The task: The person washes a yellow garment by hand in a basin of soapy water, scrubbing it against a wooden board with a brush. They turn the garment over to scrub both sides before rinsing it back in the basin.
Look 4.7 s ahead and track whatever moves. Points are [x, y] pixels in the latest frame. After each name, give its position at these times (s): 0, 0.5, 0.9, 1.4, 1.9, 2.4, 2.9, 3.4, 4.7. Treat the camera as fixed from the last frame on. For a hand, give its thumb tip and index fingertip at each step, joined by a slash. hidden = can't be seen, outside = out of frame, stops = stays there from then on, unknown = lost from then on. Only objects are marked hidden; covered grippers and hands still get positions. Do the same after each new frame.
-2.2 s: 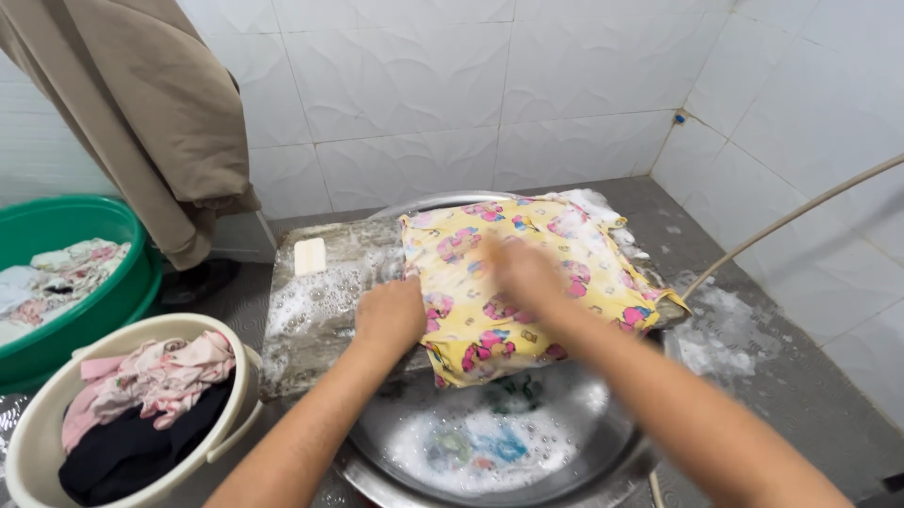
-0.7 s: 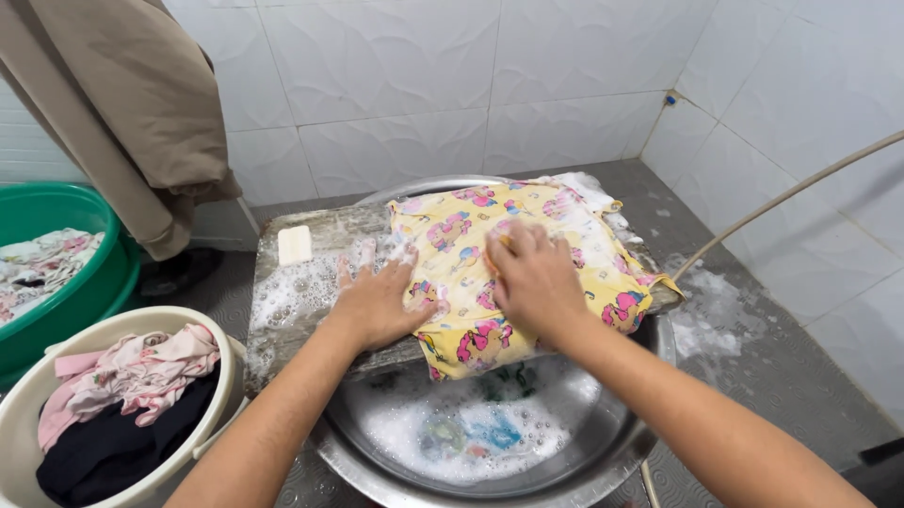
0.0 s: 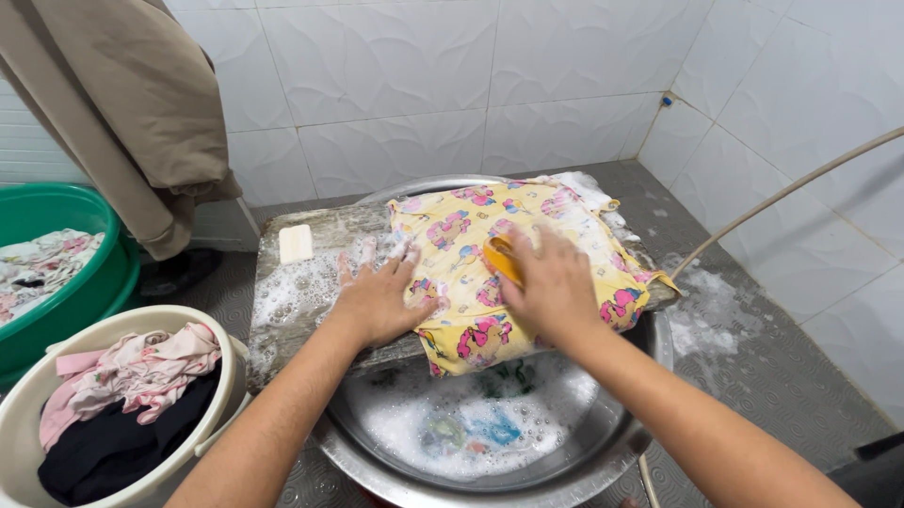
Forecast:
orange scrub brush: [508, 262] [576, 223] [611, 257] [634, 256] [582, 251] [549, 221] [518, 216] [459, 206] [594, 256]
left hand: [442, 305]/[412, 245] [441, 309]/[423, 252] [445, 313]/[424, 254] [436, 326]/[406, 269] [422, 314]/[402, 266] [420, 299]/[398, 248] [417, 300]/[401, 246] [419, 296]/[384, 241] [422, 295]/[386, 237]
right hand: [497, 280]/[505, 222] [561, 232]/[579, 207] [579, 273]/[597, 252] [608, 277]/[630, 253] [559, 260]/[583, 246] [531, 231]/[552, 218] [508, 230]/[526, 222] [443, 222]/[467, 208] [575, 264]/[588, 241]

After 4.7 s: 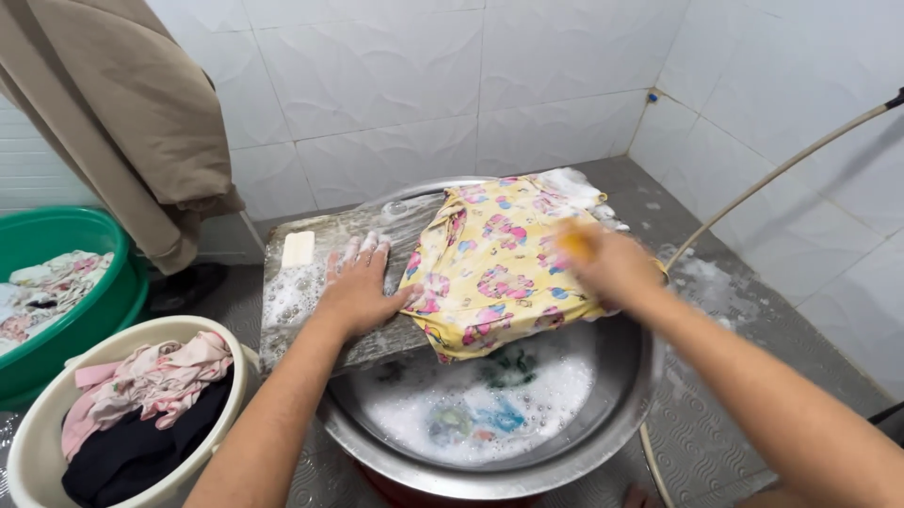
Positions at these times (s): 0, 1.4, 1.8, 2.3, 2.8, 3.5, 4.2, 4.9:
yellow patterned camisole: [508, 262] [477, 253] [483, 238] [483, 225] [481, 241] stops
orange scrub brush: [579, 247] [573, 163] [549, 165] [499, 227] [529, 220] [572, 249] [429, 291] [415, 298]
left hand: [419, 292]/[382, 240] [352, 154]/[354, 155] [407, 258]/[379, 266] [384, 240]/[394, 244] [404, 302]/[403, 287] [394, 318]/[394, 303] [394, 324]/[391, 310] [379, 339]/[351, 292]
right hand: [561, 255]/[573, 234] [557, 186]/[570, 171] [540, 186]/[565, 166] [492, 244]/[504, 213] [518, 237]/[538, 216] [545, 263]/[567, 251] [433, 304]/[455, 278] [408, 321]/[405, 288]

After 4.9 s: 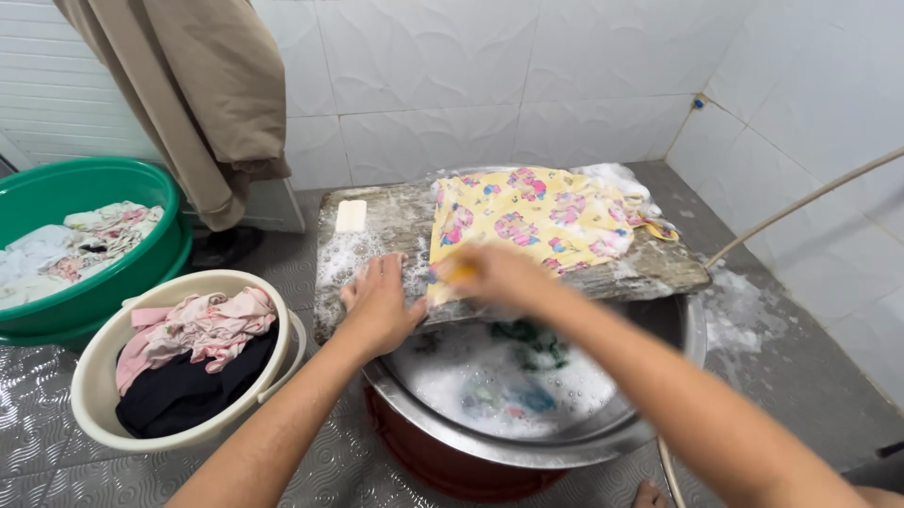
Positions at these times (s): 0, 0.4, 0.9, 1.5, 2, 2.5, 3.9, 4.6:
orange scrub brush: [462, 271] [428, 275] [429, 276] [498, 250] [531, 252] [530, 239] [471, 244] [576, 205]
left hand: [424, 306]/[400, 259] [429, 309]/[395, 251] [431, 308]/[409, 240] [444, 299]/[452, 240] [461, 278]/[456, 273] [461, 282]/[447, 247] [458, 284]/[421, 224] [458, 287]/[447, 234]
right hand: [453, 292]/[452, 260] [420, 290]/[432, 270] [425, 286]/[435, 260] [489, 266]/[508, 248] [526, 273]/[531, 255] [528, 253]/[537, 242] [470, 263]/[477, 236] [564, 220]/[579, 211]

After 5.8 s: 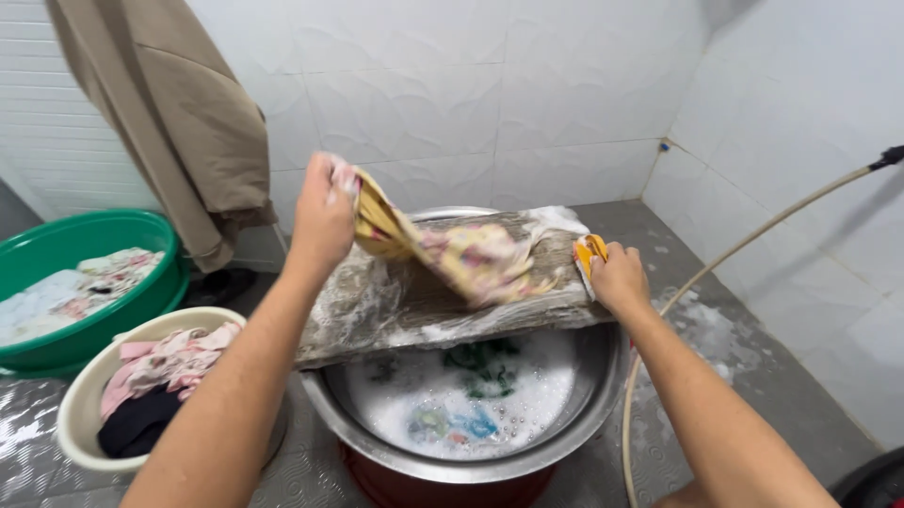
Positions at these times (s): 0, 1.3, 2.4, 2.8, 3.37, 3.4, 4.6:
yellow patterned camisole: [452, 251] [461, 324] [481, 443] [499, 339] [474, 340] [474, 340] [502, 371]
orange scrub brush: [592, 262] hidden [573, 258] stops
left hand: [345, 171]/[347, 179] [315, 232]/[322, 242] [461, 454]/[447, 445] [506, 345]/[492, 320] [430, 271]/[418, 269] [433, 281]/[413, 273] [466, 344]/[446, 338]
right hand: [594, 256]/[607, 250] [593, 250]/[591, 259] [539, 441]/[529, 436] [524, 312]/[529, 296] [522, 299]/[519, 266] [520, 307]/[522, 271] [521, 284]/[508, 281]

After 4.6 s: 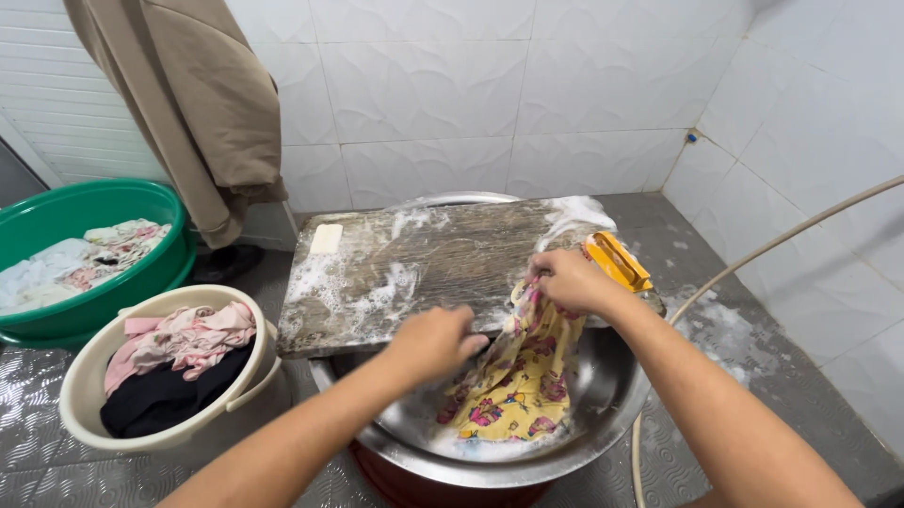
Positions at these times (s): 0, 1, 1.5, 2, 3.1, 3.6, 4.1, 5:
yellow patterned camisole: [520, 370] [460, 325] [451, 338] [476, 311] [467, 297] [484, 295] [480, 306] [482, 319]
left hand: [486, 341]/[464, 333] [435, 228]/[427, 231] [477, 256]/[465, 260] [357, 227]/[356, 221] [381, 184]/[367, 135] [367, 145]/[438, 234] [402, 178]/[412, 213] [393, 188]/[424, 240]
right hand: [544, 281]/[530, 277] [492, 275]/[523, 289] [476, 298]/[468, 294] [555, 268]/[555, 256] [604, 190]/[599, 201] [671, 138]/[565, 201] [598, 195]/[564, 224] [552, 213]/[537, 230]

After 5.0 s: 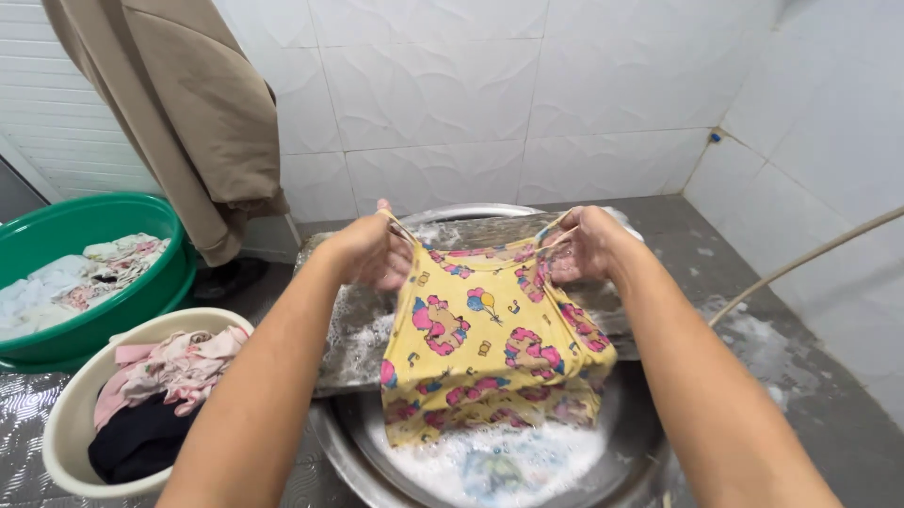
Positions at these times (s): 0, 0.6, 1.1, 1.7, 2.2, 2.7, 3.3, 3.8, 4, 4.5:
left hand: [390, 199]/[424, 254] [422, 225]/[424, 230] [402, 289]/[388, 294] [428, 283]/[402, 288] [412, 227]/[409, 238] [414, 230]/[399, 240] [388, 277]/[375, 280] [393, 358]/[371, 362] [385, 348]/[380, 357] [375, 363]/[361, 357]
right hand: [563, 222]/[547, 241] [519, 216]/[535, 217] [557, 277]/[557, 284] [536, 269]/[552, 273] [541, 216]/[545, 227] [529, 232]/[544, 225] [574, 263]/[584, 272] [601, 339]/[624, 337] [604, 326]/[618, 330] [624, 337]/[631, 338]

